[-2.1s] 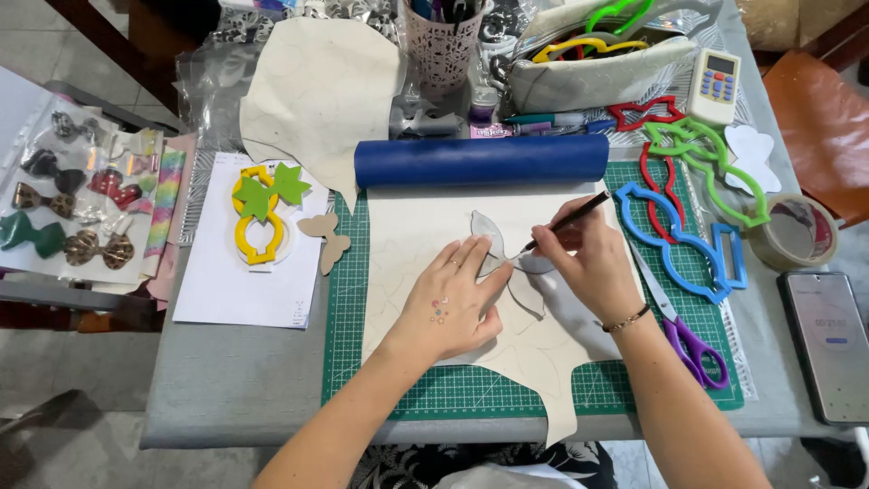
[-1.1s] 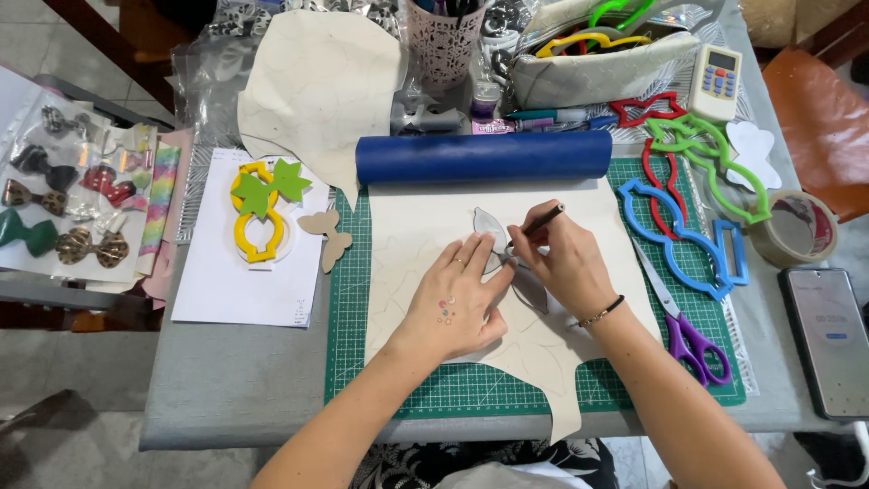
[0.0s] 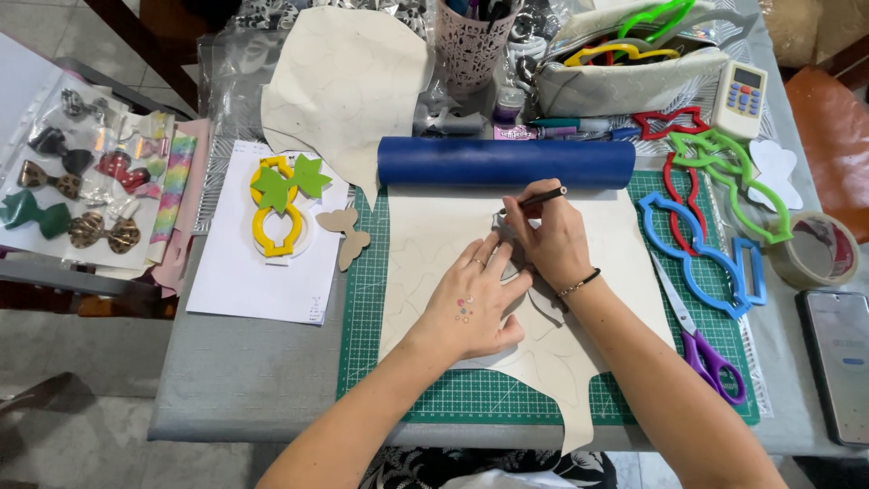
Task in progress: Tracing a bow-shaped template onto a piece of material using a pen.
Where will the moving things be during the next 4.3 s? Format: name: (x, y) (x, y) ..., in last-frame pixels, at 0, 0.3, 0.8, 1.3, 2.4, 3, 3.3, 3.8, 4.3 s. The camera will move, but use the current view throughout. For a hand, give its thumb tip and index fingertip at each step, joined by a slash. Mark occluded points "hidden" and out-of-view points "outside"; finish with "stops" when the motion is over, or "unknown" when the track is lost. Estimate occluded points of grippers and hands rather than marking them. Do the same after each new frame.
black pencil: (535, 200) (535, 200) (534, 202) (534, 205) (538, 220) (542, 232) (581, 234) (592, 285) (613, 236)
left hand: (512, 316)/(528, 273) (512, 318)/(527, 273) (514, 319)/(527, 272) (512, 318)/(524, 274) (506, 260)/(505, 239) (493, 253)/(500, 228) (492, 255)/(502, 229) (544, 294)/(560, 271) (565, 335)/(568, 278)
right hand: (506, 201)/(524, 202) (505, 200)/(523, 200) (507, 201)/(525, 201) (506, 204)/(524, 202) (507, 232)/(524, 224) (516, 242)/(530, 234) (546, 235)/(551, 227) (589, 282)/(578, 280) (583, 235)/(579, 226)

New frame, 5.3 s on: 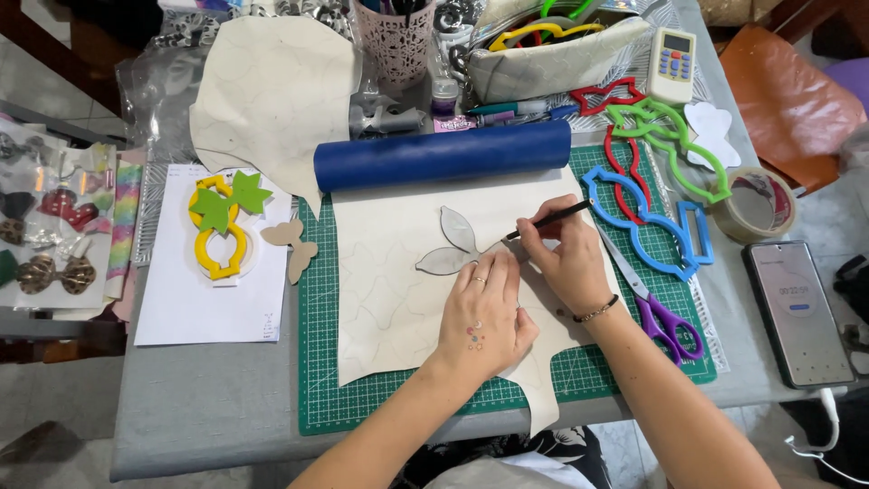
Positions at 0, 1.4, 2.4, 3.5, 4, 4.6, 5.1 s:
black pencil: (549, 220) (583, 237) (556, 246) (558, 282) (606, 234) (568, 243) (538, 262)
left hand: (522, 313)/(515, 258) (514, 284)/(528, 249) (495, 278)/(514, 250) (489, 309)/(507, 235) (485, 267)/(502, 232) stops
right hand: (518, 224)/(539, 220) (557, 234)/(575, 235) (527, 249)/(544, 244) (519, 303)/(527, 287) (582, 222)/(581, 218) (537, 252)/(556, 244) (506, 265)/(520, 258)

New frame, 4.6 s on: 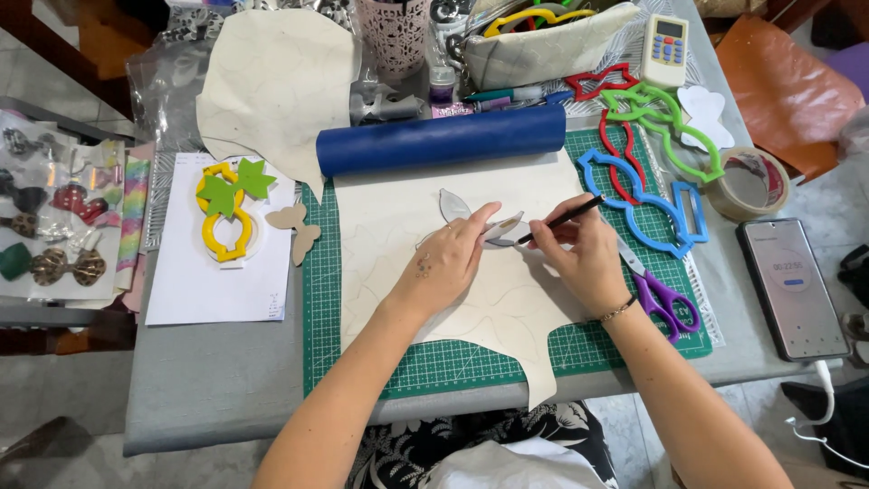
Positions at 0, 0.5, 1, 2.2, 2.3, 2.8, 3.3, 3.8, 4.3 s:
black pencil: (562, 219) (534, 237) (557, 265) (549, 232) (546, 233) (552, 249) (562, 272) stops
left hand: (480, 240)/(497, 204) (479, 241)/(497, 204) (487, 255)/(499, 208) (481, 301)/(507, 265) (482, 300)/(507, 264) (480, 303)/(510, 266) (480, 312)/(507, 275) stops
right hand: (532, 228)/(551, 220) (502, 241)/(516, 234) (534, 252)/(520, 245) (517, 235)/(534, 231) (513, 238)/(529, 232) (519, 247)/(535, 246) (527, 264)/(546, 269) (533, 268)/(549, 273) (530, 272)/(548, 277)

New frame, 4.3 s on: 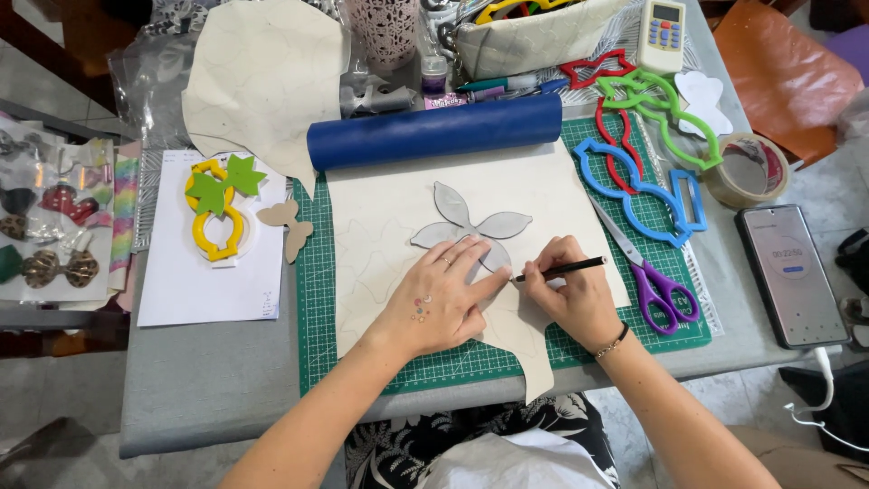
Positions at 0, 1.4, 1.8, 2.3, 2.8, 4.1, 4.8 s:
black pencil: (561, 269) (508, 215) (511, 217) (524, 238) (538, 244) (514, 263) (516, 256)
left hand: (475, 307)/(507, 273) (455, 239)/(482, 210) (456, 238)/(482, 208) (460, 242)/(486, 213) (488, 253)/(492, 214) (473, 228)/(489, 222) (428, 241)/(442, 233)
right hand: (529, 264)/(547, 269) (481, 223)/(499, 216) (485, 222)/(503, 216) (496, 245)/(514, 237) (505, 253)/(525, 244) (505, 260)/(496, 253) (505, 259)/(491, 249)

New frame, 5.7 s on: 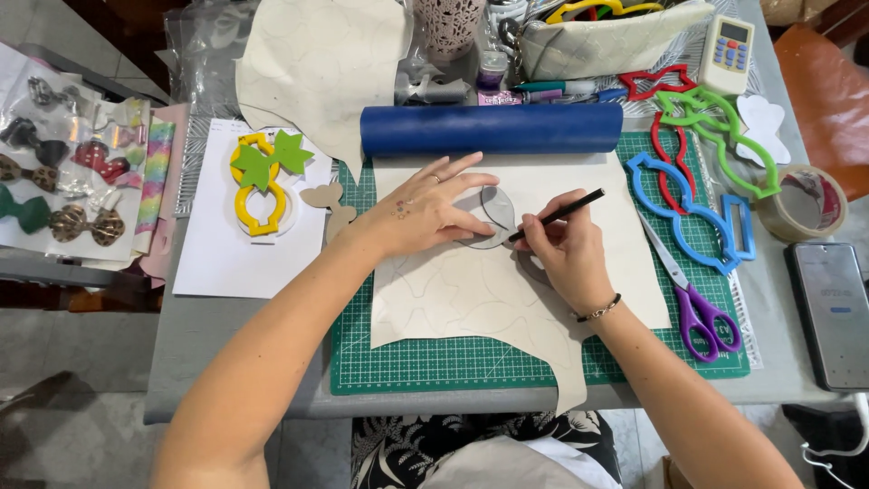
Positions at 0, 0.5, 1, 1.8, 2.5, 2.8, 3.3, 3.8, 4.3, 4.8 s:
black pencil: (555, 216) (517, 222) (512, 224) (737, 376) (732, 415) (628, 413) (580, 398) (750, 368) (801, 306) (775, 274)
gray four-petal template: (509, 232) (509, 232) (509, 232) (512, 236) (520, 334) (555, 454) (533, 404) (254, 172) (256, 156) (256, 156)
left hand: (472, 239)/(492, 234) (473, 240)/(485, 234) (469, 237)/(481, 235) (472, 254)/(463, 230) (508, 366)/(511, 337) outside/(534, 430) (527, 407)/(525, 391) (253, 160)/(244, 157) (314, 210)/(292, 174) (400, 324)/(396, 292)
right hand: (528, 219)/(546, 216) (488, 233)/(507, 223) (483, 227)/(500, 220) (703, 355)/(730, 357) (726, 388)/(704, 371) (584, 481)/(547, 395) (532, 409)/(540, 370) (687, 361)/(700, 304) (728, 295)/(751, 254) (711, 273)/(715, 255)

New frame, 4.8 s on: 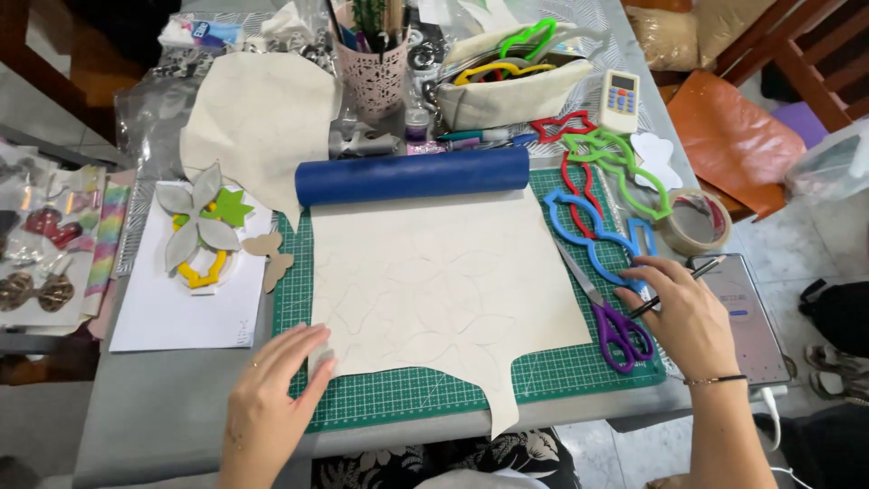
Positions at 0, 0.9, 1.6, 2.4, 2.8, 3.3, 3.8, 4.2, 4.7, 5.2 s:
black pencil: (672, 289) (623, 363) (652, 299) (618, 260) (616, 258) (620, 264) stops
partly rolled blue leather sheet with white backing: (434, 269) (428, 269) (429, 343) (468, 331) stops
blue plastic bow template: (596, 242) (564, 315) (586, 257) (515, 261) stops
left hand: (332, 364)/(327, 333) (437, 204)/(420, 160) (345, 302)/(309, 263) (468, 301)/(476, 231) (482, 283)/(478, 231) (482, 279)/(479, 231) (481, 273)/(474, 225) (484, 281)/(472, 232) stops
right hand: (621, 293)/(624, 276) (571, 360)/(601, 317) (597, 303)/(627, 261) (563, 284)/(572, 234) (565, 266)/(569, 235) (569, 274)/(576, 242) (568, 276)/(577, 247) stops

